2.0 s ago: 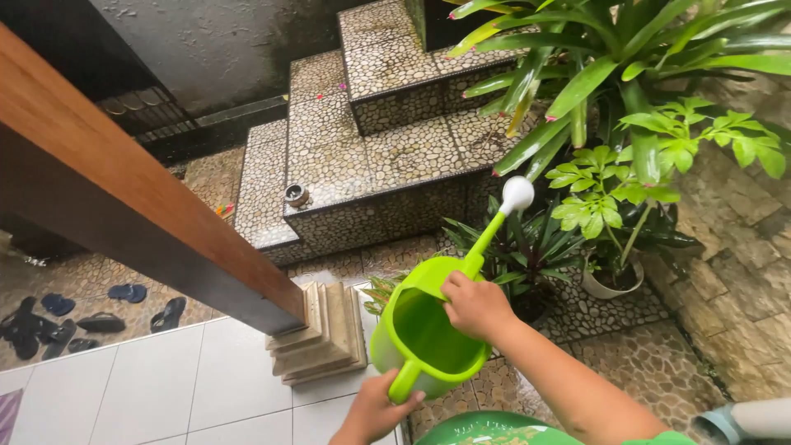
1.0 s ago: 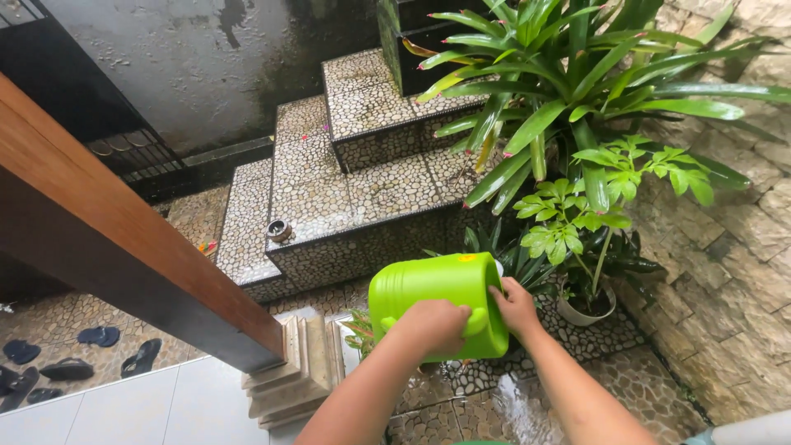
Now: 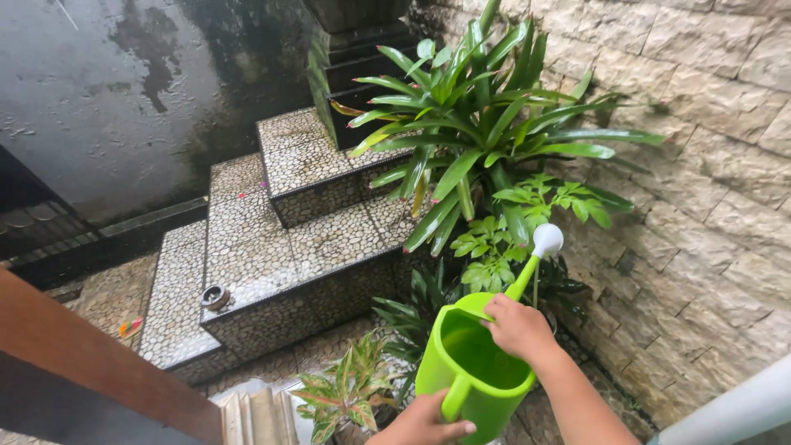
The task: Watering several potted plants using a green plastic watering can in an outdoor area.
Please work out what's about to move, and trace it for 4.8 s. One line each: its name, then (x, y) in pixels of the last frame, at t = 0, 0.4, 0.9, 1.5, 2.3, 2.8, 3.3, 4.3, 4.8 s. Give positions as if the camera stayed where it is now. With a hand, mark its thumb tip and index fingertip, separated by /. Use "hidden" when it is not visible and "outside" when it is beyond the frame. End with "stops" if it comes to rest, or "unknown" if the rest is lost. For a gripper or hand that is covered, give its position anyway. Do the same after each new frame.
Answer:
green plastic watering can: (476, 365) (506, 324) (501, 314) (485, 334) (366, 383) (384, 368) (393, 368) outside outside
left hand: (472, 427)/(473, 402) (525, 366)/(505, 342) (534, 342)/(523, 332) (490, 368)/(478, 352) outside (401, 403)/(395, 384) (417, 402)/(405, 384) outside outside
right hand: (484, 321)/(487, 320) (537, 282)/(534, 276) (548, 292)/(546, 286) (518, 292)/(520, 290) (393, 348)/(383, 336) (438, 334)/(435, 329) (448, 332)/(448, 323) (321, 399)/(312, 379) (318, 396)/(314, 386)

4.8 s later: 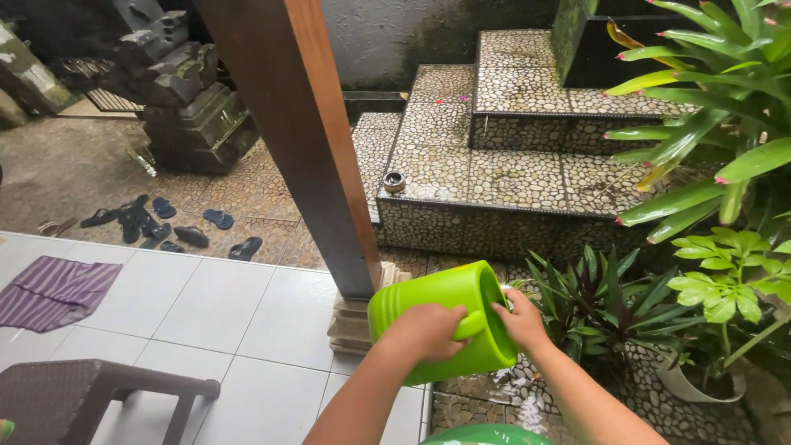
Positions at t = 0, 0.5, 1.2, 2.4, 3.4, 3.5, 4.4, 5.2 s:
green plastic watering can: (441, 321) (432, 316) (480, 317) (564, 324) (669, 382) (688, 381) (739, 362) (697, 368)
left hand: (463, 349)/(461, 322) (461, 340)/(457, 321) (460, 350)/(446, 340) (615, 370)/(595, 344) outside/(643, 420) outside/(657, 423) (768, 418)/(772, 404) (668, 409)/(664, 397)
right hand: (492, 305)/(490, 296) (483, 310)/(478, 301) (520, 299)/(519, 286) (625, 325)/(619, 322) (697, 365)/(693, 349) (724, 367)/(718, 349) outside (757, 363)/(764, 351)

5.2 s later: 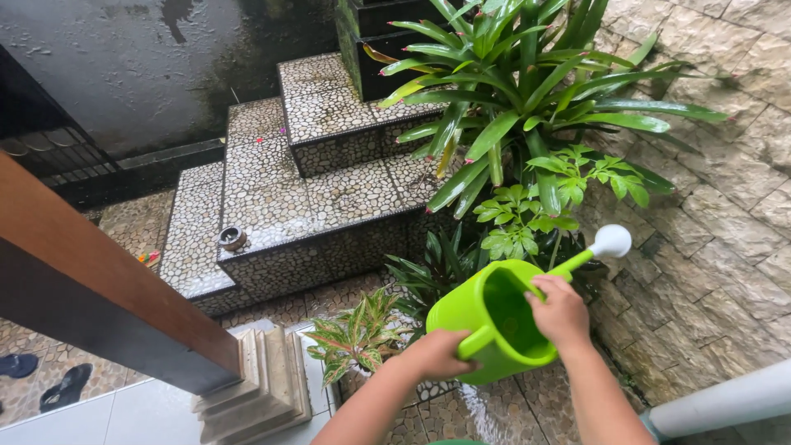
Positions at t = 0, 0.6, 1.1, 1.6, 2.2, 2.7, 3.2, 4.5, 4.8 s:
green plastic watering can: (492, 320) (421, 347) (419, 338) (434, 334) (415, 353) (331, 388) (280, 402) (295, 377) (345, 374)
left hand: (477, 370)/(475, 359) (424, 422)/(418, 412) (460, 380)/(435, 363) (479, 376)/(464, 361) (430, 390)/(407, 383) unknown
right hand: (528, 296)/(530, 283) (446, 324)/(439, 311) (468, 311)/(467, 301) (483, 319)/(481, 314) (452, 318)/(449, 304) (335, 362)/(340, 345) (313, 363)/(308, 350) (352, 355)/(349, 337) (379, 336)/(379, 322)

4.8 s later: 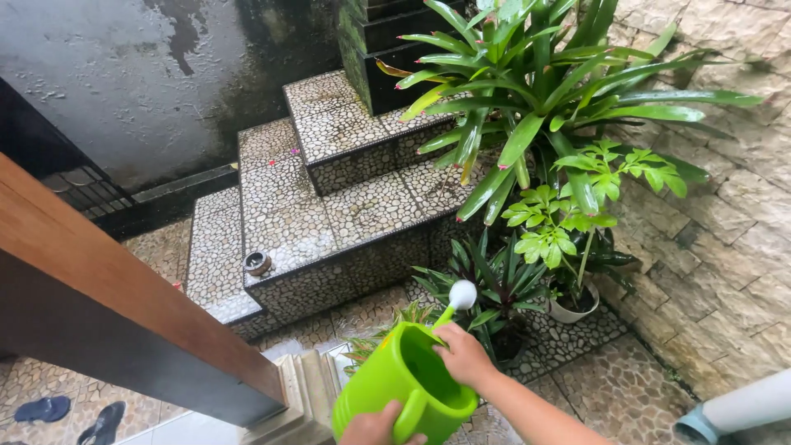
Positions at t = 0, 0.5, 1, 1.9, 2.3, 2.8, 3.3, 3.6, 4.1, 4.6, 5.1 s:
green plastic watering can: (405, 388) (448, 368) (452, 338) (484, 350) (540, 333) (564, 287) (549, 301) (513, 334) (434, 357) (441, 351) (468, 341)
left hand: (426, 439)/(395, 417) (463, 430)/(432, 416) (492, 376)/(471, 361) (497, 408)/(472, 384) (546, 382)/(533, 356) (593, 329)/(591, 305) (566, 343)/(559, 323) (507, 404)/(510, 384) (445, 435)/(429, 425) (459, 407)/(461, 384) (500, 390)/(494, 375)
right hand: (435, 346)/(432, 332) (472, 325)/(462, 315) (497, 308)/(491, 297) (509, 310)/(504, 302) (562, 290)/(558, 289) (618, 274)/(619, 266) (601, 282)/(602, 275) (536, 310)/(529, 302) (472, 333)/(460, 319) (493, 325)/(489, 315) (521, 325)/(518, 320)

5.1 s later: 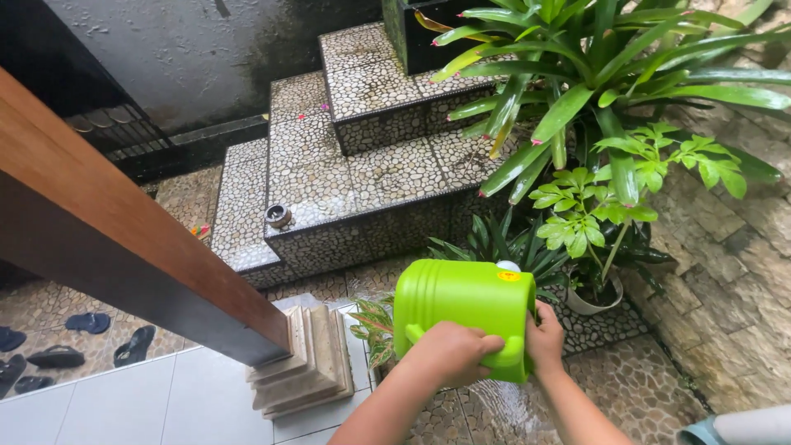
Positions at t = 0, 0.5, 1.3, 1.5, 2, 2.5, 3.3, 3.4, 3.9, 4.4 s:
green plastic watering can: (465, 318) (454, 332) (362, 374) (362, 376) (361, 379) (421, 345) (458, 325) (463, 324) (469, 312) (442, 314)
left hand: (487, 370)/(484, 354) (443, 413)/(433, 404) (379, 436)/(372, 408) (386, 432)/(377, 407) (399, 424)/(384, 409) (417, 420)/(398, 415) (476, 376)/(455, 364) (490, 367)/(469, 353) (509, 354)/(486, 337) (434, 368)/(419, 361)
right hand: (524, 309)/(522, 303) (482, 317)/(478, 304) (409, 334)/(403, 324) (411, 335)/(407, 328) (412, 339)/(406, 325) (440, 320)/(435, 306) (502, 300)/(498, 287) (513, 298)/(511, 288) (526, 299)/(527, 291) (476, 290)/(477, 277)

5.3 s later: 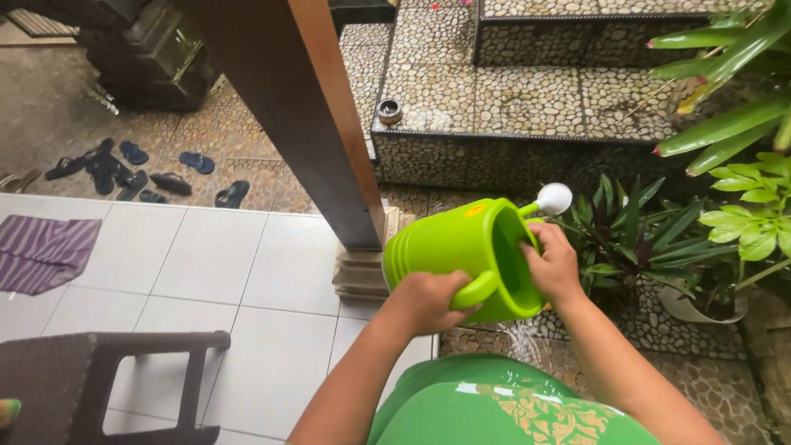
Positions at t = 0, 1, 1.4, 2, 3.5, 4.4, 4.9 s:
green plastic watering can: (463, 262) (475, 258) (529, 262) (596, 251) (735, 314) outside (769, 303)
left hand: (474, 310)/(464, 288) (508, 297)/(505, 269) (518, 353)/(501, 335) (641, 331)/(598, 297) (704, 406)/(680, 385) outside outside/(785, 332)
right hand: (521, 243)/(523, 232) (541, 248)/(537, 246) (574, 253)/(565, 241) (672, 233)/(675, 221) (778, 311)/(766, 290) outside outside

